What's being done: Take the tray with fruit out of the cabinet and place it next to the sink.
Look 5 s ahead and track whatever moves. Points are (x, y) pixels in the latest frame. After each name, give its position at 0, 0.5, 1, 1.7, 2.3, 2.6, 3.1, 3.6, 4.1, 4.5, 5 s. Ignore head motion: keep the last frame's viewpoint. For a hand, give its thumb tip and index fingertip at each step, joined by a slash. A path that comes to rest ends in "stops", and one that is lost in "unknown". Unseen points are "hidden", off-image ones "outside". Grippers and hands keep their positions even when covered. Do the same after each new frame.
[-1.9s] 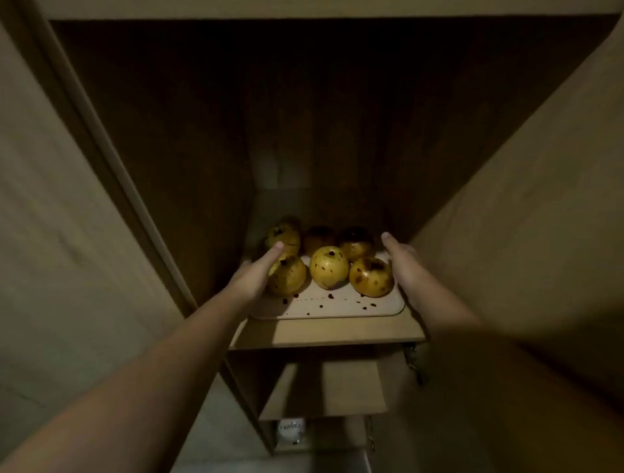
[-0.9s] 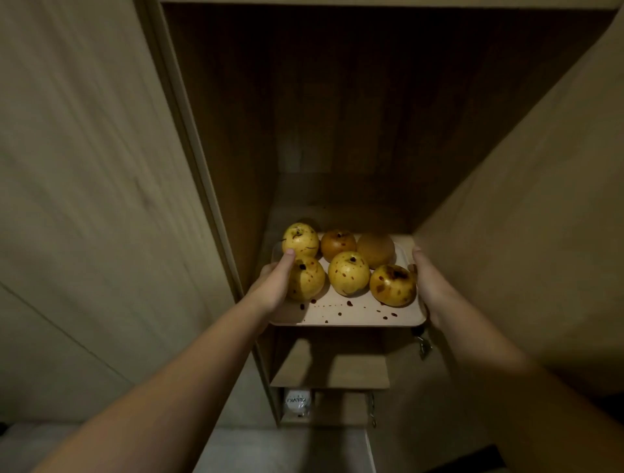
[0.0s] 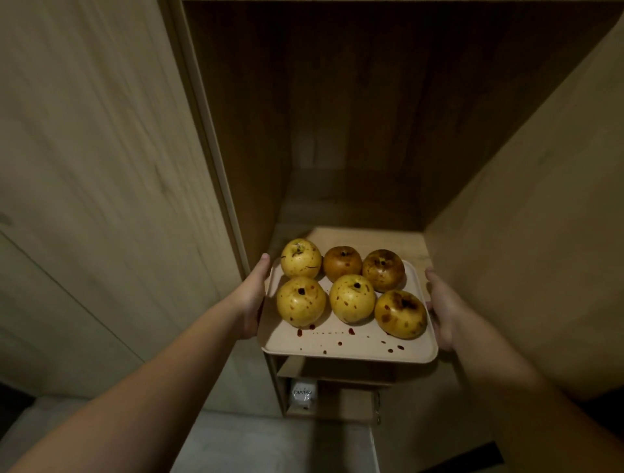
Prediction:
pale pink tray: (349, 312) (348, 328) (324, 371) (127, 424) outside outside hidden hidden hidden hidden hidden
yellow apple with dark streaks: (300, 258) (296, 270) (264, 304) (25, 370) outside outside hidden hidden hidden hidden hidden
orange-brown apple: (342, 262) (340, 273) (314, 308) (104, 350) outside outside hidden hidden hidden hidden hidden
mottled brown apple: (383, 269) (383, 281) (363, 316) (167, 341) outside outside hidden hidden hidden hidden hidden
golden spotted apple: (301, 301) (298, 315) (266, 358) (43, 438) outside outside hidden hidden hidden hidden hidden
light yellow spotted apple: (352, 298) (351, 310) (327, 353) (132, 399) outside outside hidden hidden hidden hidden hidden
bruised yellow apple: (401, 314) (403, 327) (386, 376) (203, 400) outside outside outside hidden hidden hidden hidden
left hand: (270, 253)/(303, 294) (270, 265)/(314, 293) (233, 303)/(287, 331) outside/(50, 394) outside outside unknown
right hand: (423, 268)/(394, 297) (422, 270)/(399, 298) (409, 310)/(376, 341) (217, 322)/(198, 356) outside outside unknown

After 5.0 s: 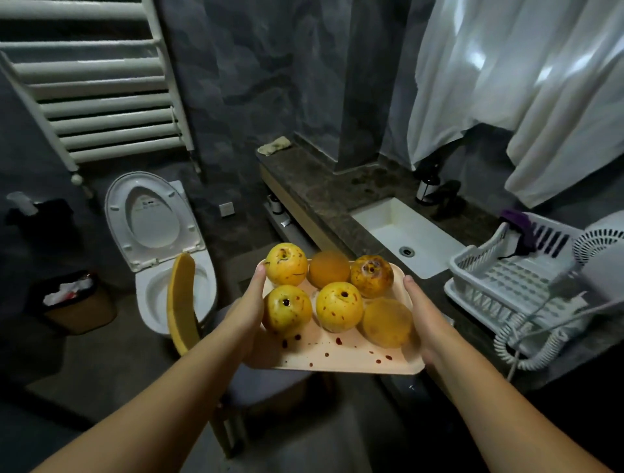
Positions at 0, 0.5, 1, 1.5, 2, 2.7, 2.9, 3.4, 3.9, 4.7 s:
pale pink tray: (334, 319) (348, 266) (369, 241) (382, 222) (387, 202) (379, 190) (369, 187) (333, 181) (317, 179) (313, 178)
yellow apple with dark streaks: (287, 264) (313, 223) (338, 204) (356, 187) (367, 174) (359, 167) (348, 165) (315, 162) (302, 162) (305, 158)
orange-brown apple: (329, 268) (348, 229) (368, 210) (384, 195) (390, 181) (380, 172) (370, 169) (334, 165) (319, 164) (319, 164)
mottled brown apple: (371, 275) (382, 237) (398, 219) (412, 204) (413, 189) (401, 180) (391, 176) (352, 171) (334, 170) (332, 174)
golden spotted apple: (287, 309) (311, 258) (334, 233) (350, 212) (362, 195) (354, 186) (344, 184) (311, 180) (298, 178) (295, 171)
light yellow spotted apple: (339, 306) (353, 255) (371, 231) (385, 213) (390, 194) (380, 184) (370, 181) (333, 175) (318, 174) (313, 172)
bruised yellow apple: (386, 322) (390, 267) (405, 241) (415, 222) (414, 200) (403, 189) (393, 185) (352, 178) (334, 176) (325, 179)
left hand: (263, 264)/(275, 285) (299, 212)/(302, 245) (327, 193)/(331, 221) (346, 177)/(350, 200) (360, 161)/(361, 187) (353, 153)/(350, 179) (340, 154)/(341, 176) (307, 151)/(307, 174) (292, 154)/(293, 175) (290, 147)/(284, 167)
right hand: (404, 274)/(393, 293) (408, 235)/(396, 256) (426, 215)/(418, 238) (436, 199)/(428, 224) (433, 187)/(420, 204) (415, 174)/(407, 193) (405, 169)/(398, 187) (361, 170)/(353, 181) (343, 168)/(339, 178) (335, 172)/(335, 185)

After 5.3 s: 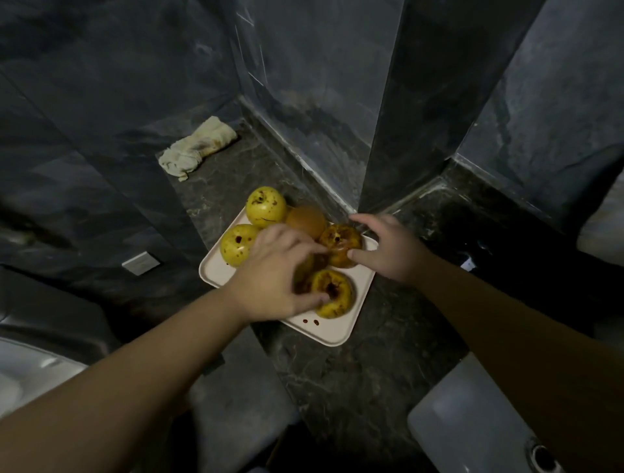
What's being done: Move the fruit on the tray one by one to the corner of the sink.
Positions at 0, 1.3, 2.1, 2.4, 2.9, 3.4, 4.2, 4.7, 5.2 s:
orange-brown apple: (306, 221) (306, 221) (306, 221) (306, 221) (306, 221) (306, 221) (306, 221) (304, 224) (355, 235)
mottled brown apple: (340, 244) (407, 236) (508, 237) (507, 233) (502, 230) stops
light yellow spotted apple: hidden (285, 252) (285, 252) (285, 252) (285, 252) (285, 252) (297, 258) (276, 253) (315, 250)
bruised yellow apple: (331, 294) (362, 277) (472, 201) (473, 201) (473, 202) (469, 199) stops
left hand: (326, 299)/(323, 250) (367, 307)/(348, 252) (478, 223)/(461, 188) (476, 224)/(464, 184) (472, 226)/(463, 172) (434, 244)/(421, 190) (309, 286)/(291, 232) (284, 280)/(268, 225) (326, 278)/(310, 217)
right hand: (350, 255)/(350, 217) (391, 263)/(415, 210) (481, 247)/(521, 224) (481, 239)/(525, 221) (477, 242)/(526, 214) (452, 238)/(487, 190) (326, 259)/(324, 213) (303, 243)/(306, 199) (343, 258)/(359, 211)

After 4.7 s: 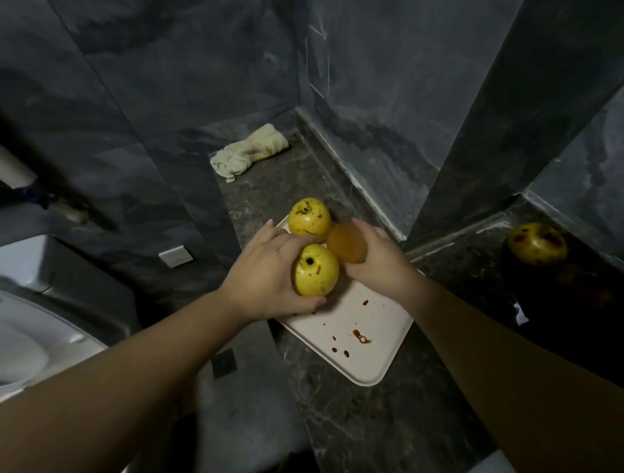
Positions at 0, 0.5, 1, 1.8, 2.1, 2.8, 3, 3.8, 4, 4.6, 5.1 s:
yellow apple with dark streaks: (309, 218) (309, 218) (309, 218) (309, 218) (309, 218) (309, 218) (309, 220) (452, 281) (514, 329) (511, 334) (515, 336)
orange-brown apple: (346, 243) (402, 264) (554, 305) (550, 310) hidden hidden hidden (548, 308) stops
golden spotted apple: (273, 251) (273, 251) (273, 251) (273, 251) (273, 251) (286, 257) (285, 256) (368, 260) (446, 272) (472, 281) (471, 282)
light yellow spotted apple: (315, 270) (358, 274) (497, 270) (513, 261) stops
left hand: (319, 301)/(311, 240) (366, 307)/(357, 237) (507, 304)/(492, 246) (503, 297)/(500, 236) (440, 276)/(429, 228) (299, 286)/(273, 228) (296, 281)/(277, 233) (384, 293)/(366, 237) (456, 307)/(441, 244) (478, 315)/(470, 253) (420, 305)/(398, 234)
right hand: (342, 264)/(353, 217) (386, 287)/(411, 239) (522, 314)/(574, 291) (519, 320)/(590, 294) (482, 284)/(521, 248) (318, 244)/(327, 192) (307, 245)/(313, 185) (421, 299)/(471, 257) (480, 344)/(531, 306) (475, 348)/(543, 314) (443, 339)/(486, 293)

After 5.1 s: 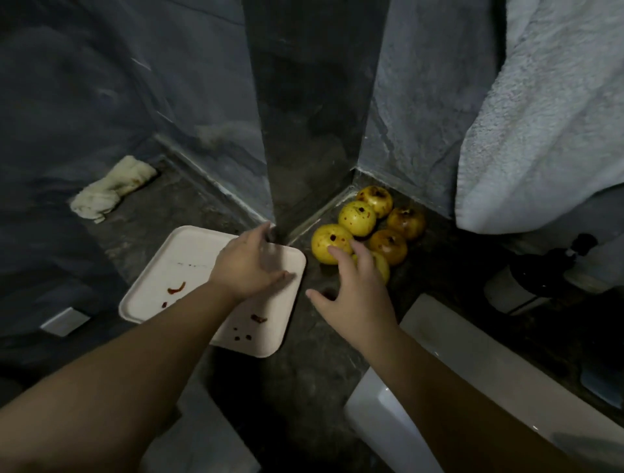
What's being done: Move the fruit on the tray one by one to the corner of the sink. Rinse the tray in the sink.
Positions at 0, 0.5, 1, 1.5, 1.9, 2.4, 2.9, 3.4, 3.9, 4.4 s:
pale pink tray: (210, 285) (222, 292) (222, 292) (250, 336) (431, 458) outside outside outside (535, 469) (531, 456)
left hand: (293, 273)/(265, 223) (199, 276)/(152, 255) (185, 263)/(143, 255) (195, 298)/(156, 311) (382, 398)/(309, 371) (482, 409)/(410, 346) (472, 411)/(426, 361) (468, 413)/(435, 362) (470, 387)/(450, 327) (475, 388)/(458, 326)
right hand: (308, 291)/(329, 246) (258, 305)/(296, 266) (260, 295)/(293, 275) (292, 310)/(340, 279) (491, 408)/(518, 389) outside outside outside outside (616, 471)/outside

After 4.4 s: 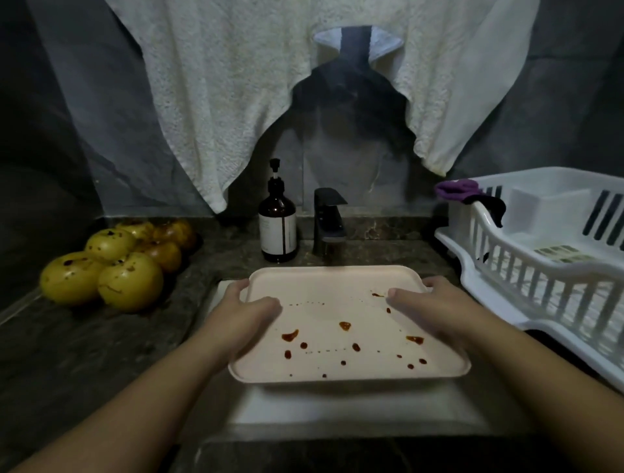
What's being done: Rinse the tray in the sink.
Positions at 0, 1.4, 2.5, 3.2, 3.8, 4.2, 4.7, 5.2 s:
pale pink tray: (341, 322) (339, 323) (352, 326) (346, 323) (346, 332) (329, 318) (344, 328) (331, 324)
left hand: (280, 305)/(250, 278) (284, 299)/(257, 273) (247, 286)/(256, 270) (243, 294)/(262, 293) (251, 302)/(262, 289) (239, 297)/(247, 280) (250, 297)/(258, 280) (238, 295)/(248, 279)
right hand: (389, 293)/(420, 280) (324, 217)/(333, 195) (273, 308)/(280, 288) (265, 327)/(267, 296) (254, 322)/(260, 291) (349, 318)/(352, 285) (257, 319)/(266, 281) (342, 331)/(343, 292)

